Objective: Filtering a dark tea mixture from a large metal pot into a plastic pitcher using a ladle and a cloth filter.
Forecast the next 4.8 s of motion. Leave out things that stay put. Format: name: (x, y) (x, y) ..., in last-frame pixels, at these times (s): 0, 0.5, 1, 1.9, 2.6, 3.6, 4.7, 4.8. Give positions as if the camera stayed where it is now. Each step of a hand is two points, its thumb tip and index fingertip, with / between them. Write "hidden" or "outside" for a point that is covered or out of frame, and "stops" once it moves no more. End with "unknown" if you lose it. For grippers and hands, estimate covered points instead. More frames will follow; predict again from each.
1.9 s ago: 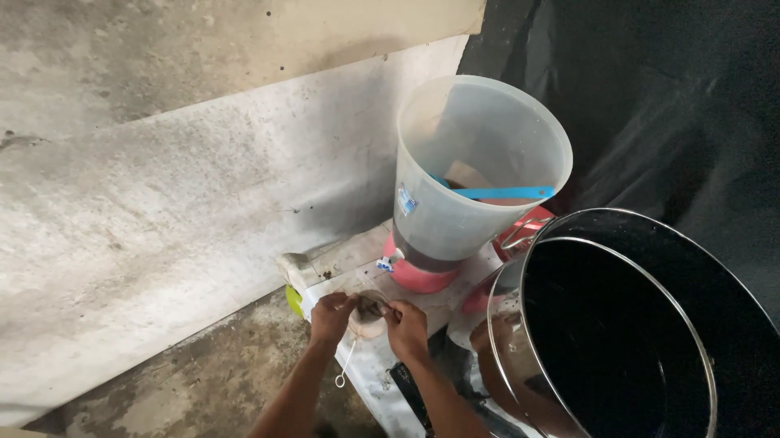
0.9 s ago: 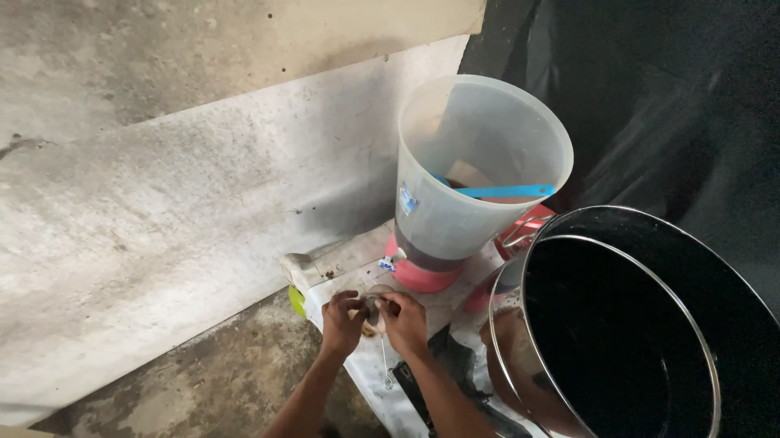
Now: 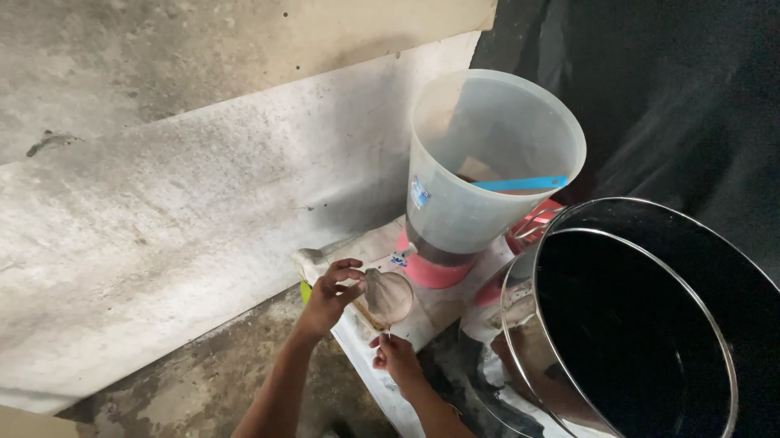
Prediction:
cloth filter with wire handle: (386, 297) (392, 297) (407, 293) (390, 297) (393, 299) (405, 295) stops
left hand: (364, 284)/(364, 281) (328, 302)/(331, 300) (362, 314)/(361, 310) (359, 309)/(366, 299) (360, 296)/(364, 293) (372, 309)/(368, 307) (370, 302)/(362, 297) (369, 297)/(366, 296)
right hand: (380, 331)/(372, 348) (411, 329)/(408, 349) (423, 328)/(417, 343) (422, 330)/(421, 329) (421, 335)/(420, 334) (429, 336)/(425, 331) stops

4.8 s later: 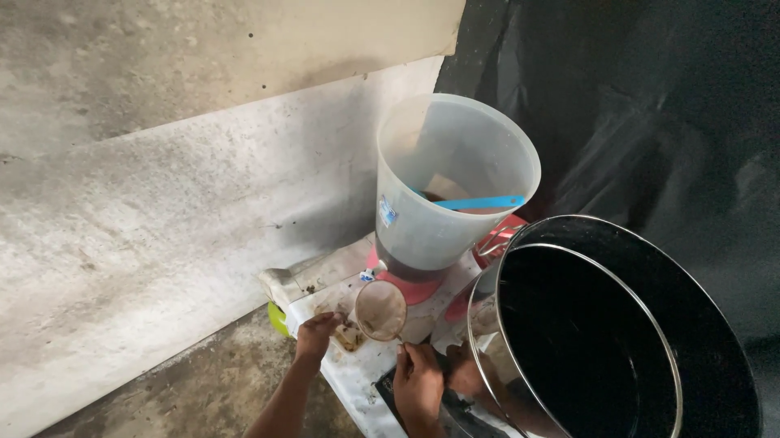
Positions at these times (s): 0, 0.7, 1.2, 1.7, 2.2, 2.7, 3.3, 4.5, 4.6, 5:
cloth filter with wire handle: (380, 310) (365, 319) (355, 312) (337, 308) (342, 309) (341, 313) (345, 329) stops
left hand: (341, 315)/(339, 314) (328, 318)/(323, 311) (310, 339)/(321, 317) (314, 331)/(317, 318) (303, 341)/(307, 323) (318, 333)/(315, 336) (329, 365)/(310, 307) (344, 213)/(331, 186) (358, 195)/(346, 172) (457, 190)/(456, 172)
right hand: (401, 349)/(401, 347) (388, 356)/(387, 356) (367, 347)/(365, 348) (352, 340)/(347, 334) (335, 365)/(360, 328) (344, 345)/(341, 337) (344, 369)/(357, 318) (365, 218)/(367, 196) (389, 194)/(393, 174) (478, 177)/(480, 167)

